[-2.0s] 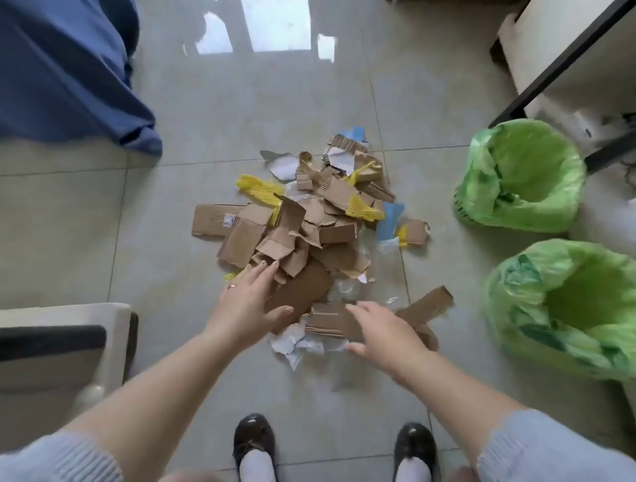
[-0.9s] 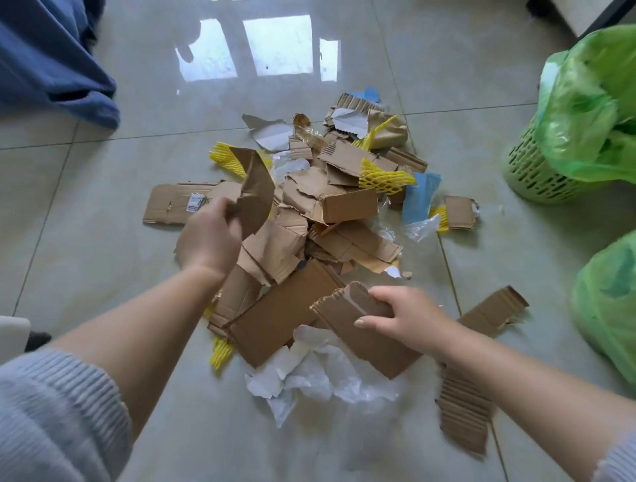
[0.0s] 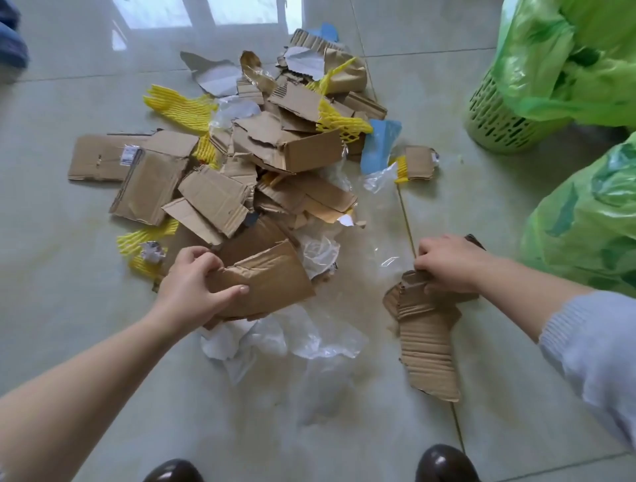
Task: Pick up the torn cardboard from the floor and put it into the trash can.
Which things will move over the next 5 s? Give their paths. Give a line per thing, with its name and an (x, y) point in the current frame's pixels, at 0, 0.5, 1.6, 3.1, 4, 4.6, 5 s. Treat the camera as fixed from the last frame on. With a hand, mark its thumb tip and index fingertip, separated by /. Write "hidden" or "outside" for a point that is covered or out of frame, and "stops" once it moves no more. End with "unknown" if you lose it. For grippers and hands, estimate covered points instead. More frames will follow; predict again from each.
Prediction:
folded brown cardboard piece: (260, 281) (261, 286) (367, 282) (511, 166) outside outside outside
torn brown cardboard scraps: (442, 283) (502, 262) (515, 335) (608, 209) outside outside hidden
left hand: (246, 290)/(223, 274) (245, 293)/(243, 265) (352, 293)/(341, 274) (515, 199)/(530, 199) outside outside outside
right hand: (422, 287)/(420, 268) (484, 242)/(489, 244) (497, 317)/(497, 295) (608, 193)/(614, 176) outside outside outside

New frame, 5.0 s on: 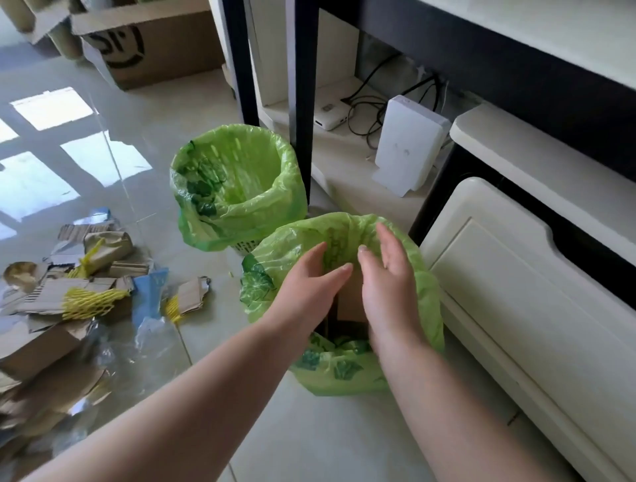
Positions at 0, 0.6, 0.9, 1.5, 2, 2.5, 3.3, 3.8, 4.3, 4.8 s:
corrugated cardboard strips: (39, 354) (39, 354) (39, 354) (31, 372) (24, 387) (61, 375) (12, 373) outside (68, 315) (8, 315)
left hand: (353, 265)/(331, 239) outside outside outside outside outside outside outside outside outside
right hand: (363, 243)/(377, 213) outside outside outside outside/(24, 419) (22, 424)/(19, 372) outside outside (40, 329)/(45, 318) outside

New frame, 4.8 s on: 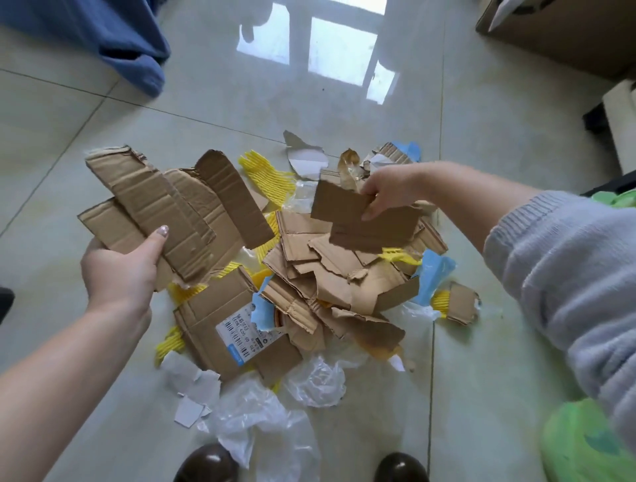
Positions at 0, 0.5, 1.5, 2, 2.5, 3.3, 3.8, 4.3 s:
stack of creased cardboard pieces: (174, 217) (177, 227) outside outside outside outside stops
corrugated cardboard strips: (363, 216) (336, 272) outside outside outside outside hidden hidden
left hand: (165, 221)/(147, 218) (166, 232)/(156, 233) unknown
right hand: (361, 217)/(366, 212) (344, 262)/(333, 254) outside outside outside outside outside (535, 317)/(518, 270)

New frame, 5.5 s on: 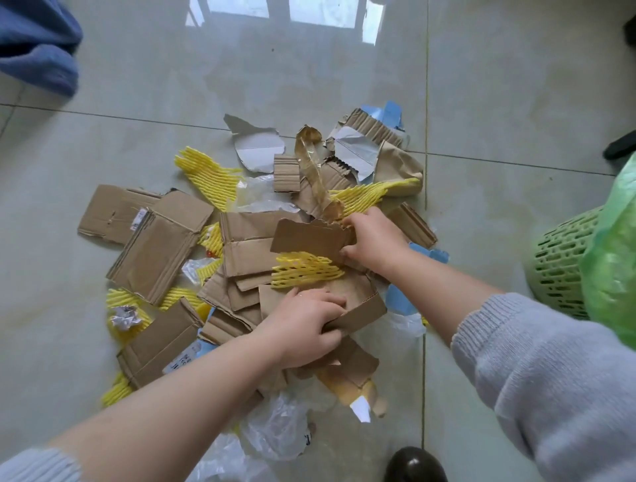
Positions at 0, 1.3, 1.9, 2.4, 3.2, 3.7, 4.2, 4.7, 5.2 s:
large taped cardboard with label: (333, 303) (263, 238) (243, 218) (203, 201) (83, 251) (62, 265) (65, 287) (78, 228) (121, 210)
L-shaped torn cardboard pieces: (311, 238) (383, 233) (413, 201) (447, 197) (318, 221) (150, 229) (165, 238) (266, 236) (259, 252)
left hand: (342, 325)/(351, 315) (227, 214)/(230, 216) (196, 199)/(206, 198) (151, 184)/(157, 181) (4, 258)/(22, 240) outside/(5, 266) outside/(33, 286) (44, 246)/(48, 240) (86, 224)/(92, 225)
right hand: (339, 247)/(347, 223) (403, 233)/(409, 228) (433, 209)/(437, 195) (461, 209)/(470, 202) (340, 229)/(339, 227) (183, 218)/(175, 224) (190, 229)/(183, 235) (285, 227)/(280, 234) (279, 240)/(280, 251)

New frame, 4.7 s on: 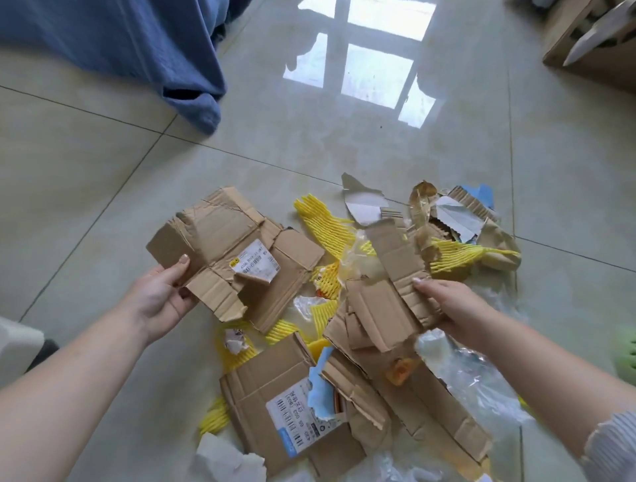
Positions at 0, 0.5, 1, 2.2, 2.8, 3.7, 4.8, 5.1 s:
large taped cardboard with label: (217, 248) (241, 237) (271, 244) (305, 268) (302, 250) hidden hidden outside
L-shaped torn cardboard pieces: (395, 288) (382, 300) (388, 302) (403, 303) (419, 289) hidden hidden outside
left hand: (190, 261)/(197, 256) (214, 245)/(215, 246) (253, 247)/(233, 255) (284, 287)/(283, 287) (298, 273)/(283, 266) unknown
right hand: (410, 282)/(403, 288) (398, 292)/(400, 304) (404, 296)/(400, 297) (418, 301)/(414, 301) (441, 290)/(451, 280) unknown

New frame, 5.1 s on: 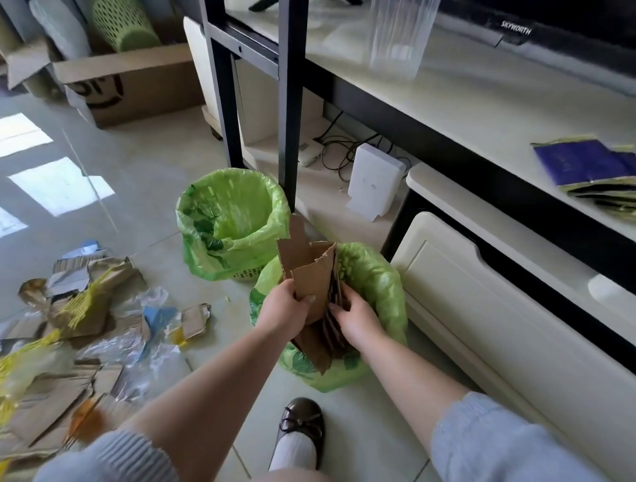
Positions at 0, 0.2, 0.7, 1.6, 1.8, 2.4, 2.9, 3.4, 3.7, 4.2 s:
large taped cardboard with label: (310, 293) (313, 291) (295, 303) hidden hidden hidden hidden hidden hidden hidden
L-shaped torn cardboard pieces: (336, 303) (341, 305) (325, 320) hidden hidden hidden hidden hidden hidden hidden
stack of flat cardboard squares: (50, 405) (50, 405) (50, 405) (63, 404) (68, 408) (53, 406) (39, 430) (67, 429) (32, 422) outside
small square cardboard scrap: (195, 320) (195, 320) (195, 320) (193, 323) (192, 324) (190, 315) (138, 418) (144, 420) (137, 410) (75, 458)
cardboard strip with orange tape: (117, 430) (117, 430) (117, 430) (117, 430) (117, 430) (117, 430) (122, 429) (127, 434) (116, 418) (69, 426)
left hand: (310, 294)/(308, 285) (319, 296)/(302, 263) (126, 357)/(124, 337) (49, 412)/(27, 391) (60, 413)/(31, 399) (47, 390)/(21, 387) (33, 410)/(31, 415) (53, 413)/(44, 421) (12, 418)/(3, 413) outside
right hand: (329, 301)/(330, 278) (335, 294)/(339, 275) (211, 306)/(201, 289) (198, 327)/(199, 308) (192, 333)/(193, 306) (185, 311)/(194, 311) (129, 416)/(137, 413) (133, 418)/(141, 407) (129, 407)/(133, 395) (79, 439)/(81, 439)

